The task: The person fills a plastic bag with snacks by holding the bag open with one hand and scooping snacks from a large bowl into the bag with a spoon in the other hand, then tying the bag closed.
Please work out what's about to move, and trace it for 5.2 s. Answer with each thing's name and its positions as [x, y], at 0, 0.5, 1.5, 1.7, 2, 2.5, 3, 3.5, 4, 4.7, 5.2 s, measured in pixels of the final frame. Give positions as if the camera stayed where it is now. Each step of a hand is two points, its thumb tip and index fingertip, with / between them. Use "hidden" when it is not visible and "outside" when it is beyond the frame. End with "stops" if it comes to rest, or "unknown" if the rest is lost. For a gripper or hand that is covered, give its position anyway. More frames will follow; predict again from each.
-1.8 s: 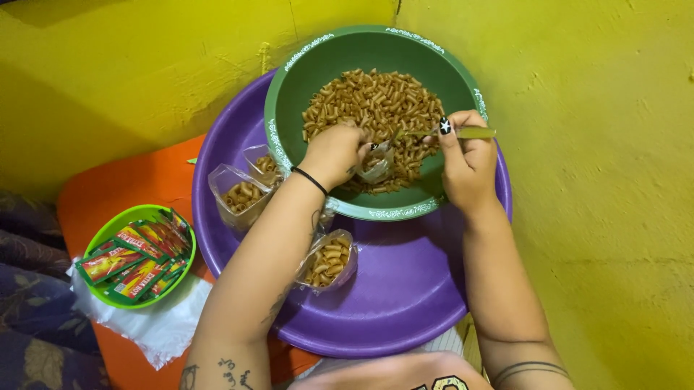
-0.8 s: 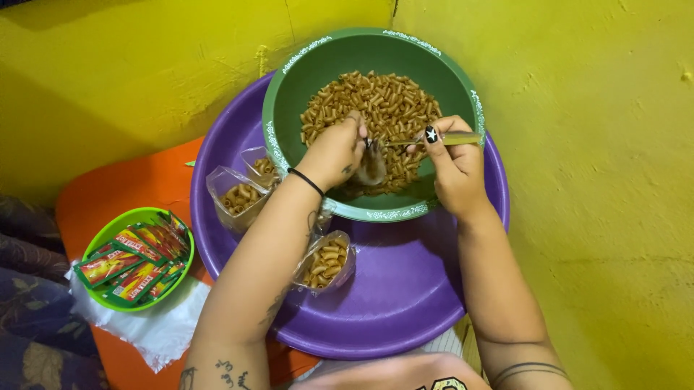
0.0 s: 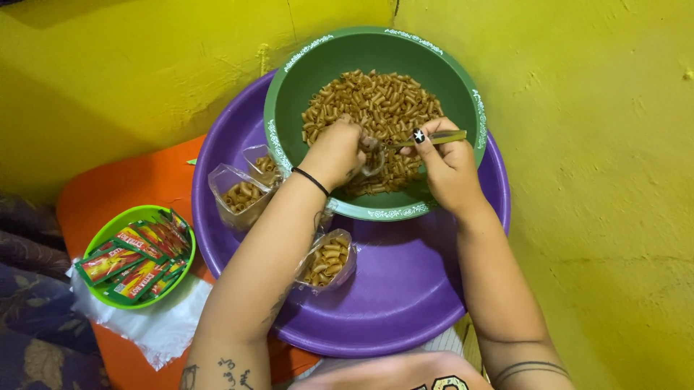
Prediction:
metal spoon: [409, 143] [411, 144] [408, 161] [413, 158] [434, 136] [415, 134] [419, 142] [408, 146] [390, 145] [391, 148] [404, 145]
left hand: [358, 154]/[353, 146] [352, 135]/[353, 132] [359, 150]/[359, 138] [360, 150]/[362, 137] [359, 152]/[364, 138] [357, 153]/[364, 137] [359, 150]/[368, 139] [357, 148]/[367, 136] [361, 147]/[366, 136] [362, 152]/[374, 139] [358, 154]/[377, 140]
right hand: [419, 134]/[416, 143] [415, 142]/[416, 145] [423, 141]/[416, 152] [435, 131]/[431, 135] [467, 113]/[459, 119] [428, 133]/[423, 133] [432, 144]/[428, 143] [420, 148]/[416, 148] [395, 150]/[392, 144] [397, 153]/[395, 146] [411, 147]/[408, 147]

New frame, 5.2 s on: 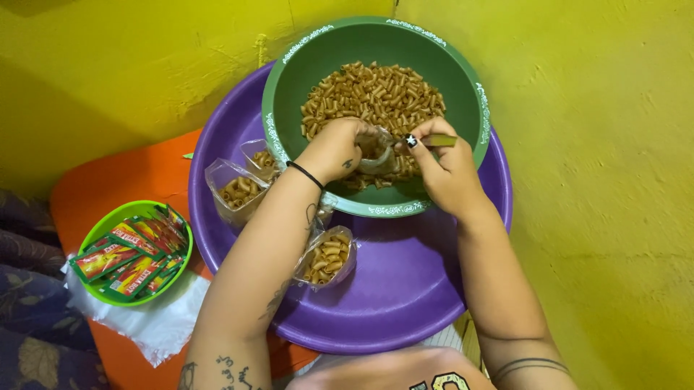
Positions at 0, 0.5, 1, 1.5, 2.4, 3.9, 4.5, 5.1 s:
small clear plastic bag of snacks: [375, 153] [373, 151] [370, 150] [370, 153] [373, 163] [373, 169] [375, 157] [369, 165]
left hand: [356, 150]/[375, 136] [357, 149]/[371, 132] [354, 145]/[365, 130] [357, 154]/[372, 136] [359, 160]/[362, 152] [362, 157]/[354, 156] [357, 154]/[364, 147] [359, 157]/[356, 145]
right hand: [410, 143]/[407, 142] [417, 146]/[413, 147] [412, 148]/[410, 148] [397, 149]/[395, 145] [417, 148]/[414, 147] [409, 144]/[411, 155] [414, 142]/[415, 152] [404, 148]/[405, 158]

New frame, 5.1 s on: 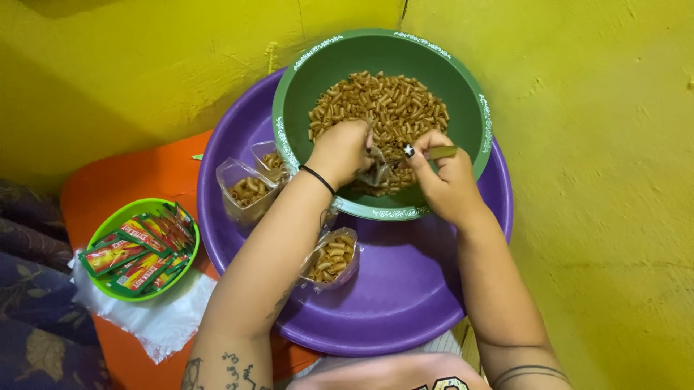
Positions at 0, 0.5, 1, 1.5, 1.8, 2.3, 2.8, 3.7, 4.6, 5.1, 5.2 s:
metal spoon: [402, 154] [419, 144] [446, 137] [409, 164] [429, 148] [414, 166] [437, 140] [411, 151] [424, 149] stops
small clear plastic bag of snacks: [375, 168] [377, 157] [375, 153] [375, 148] [372, 142] [381, 138] [377, 158] stops
left hand: [366, 161]/[363, 149] [359, 142]/[358, 137] [360, 148]/[371, 143] [367, 146]/[373, 135] [360, 139]/[366, 125] [362, 135]/[381, 121] [366, 152]/[378, 139] [363, 153]/[369, 139] [371, 152]/[380, 146] [365, 143]/[364, 141] [367, 139]/[367, 135]
right hand: [411, 152]/[411, 162] [435, 145]/[429, 155] [468, 117]/[464, 130] [422, 149]/[416, 156] [443, 132]/[445, 138] [433, 147]/[426, 151] [462, 126]/[455, 130] [419, 147]/[416, 154] [434, 139]/[426, 150] [430, 142]/[424, 155] [434, 138]/[425, 153]

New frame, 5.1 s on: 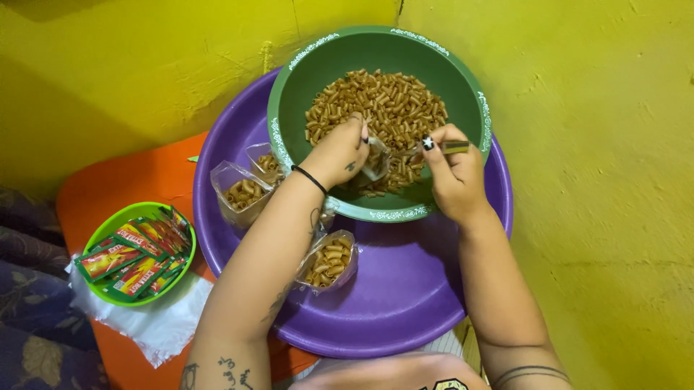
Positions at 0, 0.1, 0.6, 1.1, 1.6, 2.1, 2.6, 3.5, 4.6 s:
metal spoon: [414, 149] [419, 151] [403, 153] [411, 146] [425, 149] [413, 142] [429, 140] [418, 145] [436, 139]
left hand: [362, 143]/[362, 141] [364, 139]/[365, 136] [361, 153]/[371, 151] [363, 154]/[364, 145] [363, 136]/[361, 130] [355, 152]/[367, 148] [362, 139]/[381, 129] [363, 145]/[374, 141] [365, 130]/[367, 120]
right hand: [428, 142]/[421, 155] [432, 138]/[423, 153] [410, 147]/[409, 157] [425, 141]/[419, 150] [443, 138]/[434, 148] [430, 133]/[422, 139] [447, 132]/[438, 139] [432, 136]/[427, 143] [459, 130]/[449, 134]

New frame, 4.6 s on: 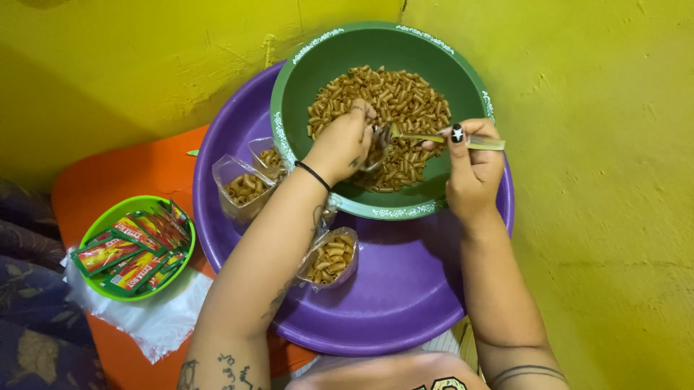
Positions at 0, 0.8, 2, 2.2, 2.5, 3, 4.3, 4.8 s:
metal spoon: [436, 138] [445, 146] [445, 127] [438, 118] [428, 141] [421, 160] [419, 148] [406, 155]
small clear plastic bag of snacks: [376, 149] [376, 152] [374, 150] [372, 149] [371, 147] [377, 141] [378, 161] [375, 167]
left hand: [365, 129]/[367, 118] [361, 145]/[373, 138] [359, 142]/[371, 132] [359, 143]/[367, 134] [358, 141]/[372, 130] [360, 135]/[381, 123] [360, 155]/[369, 146] [364, 159]/[360, 142]
right hand: [460, 129]/[449, 133] [469, 122]/[469, 133] [481, 113]/[477, 117] [467, 118]/[463, 117] [450, 130]/[444, 131] [444, 139]/[436, 140] [435, 140]/[429, 150] [418, 148]/[414, 158]

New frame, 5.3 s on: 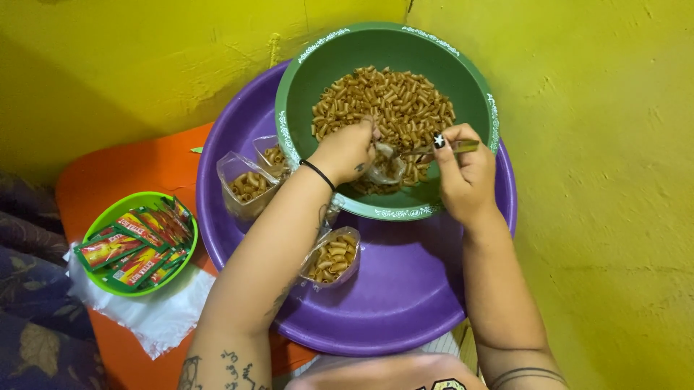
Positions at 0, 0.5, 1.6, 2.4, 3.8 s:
left hand: [369, 149]/[368, 130] [369, 153]/[370, 154] [363, 153]/[371, 156] [372, 145]/[373, 129] [369, 155]/[379, 156]

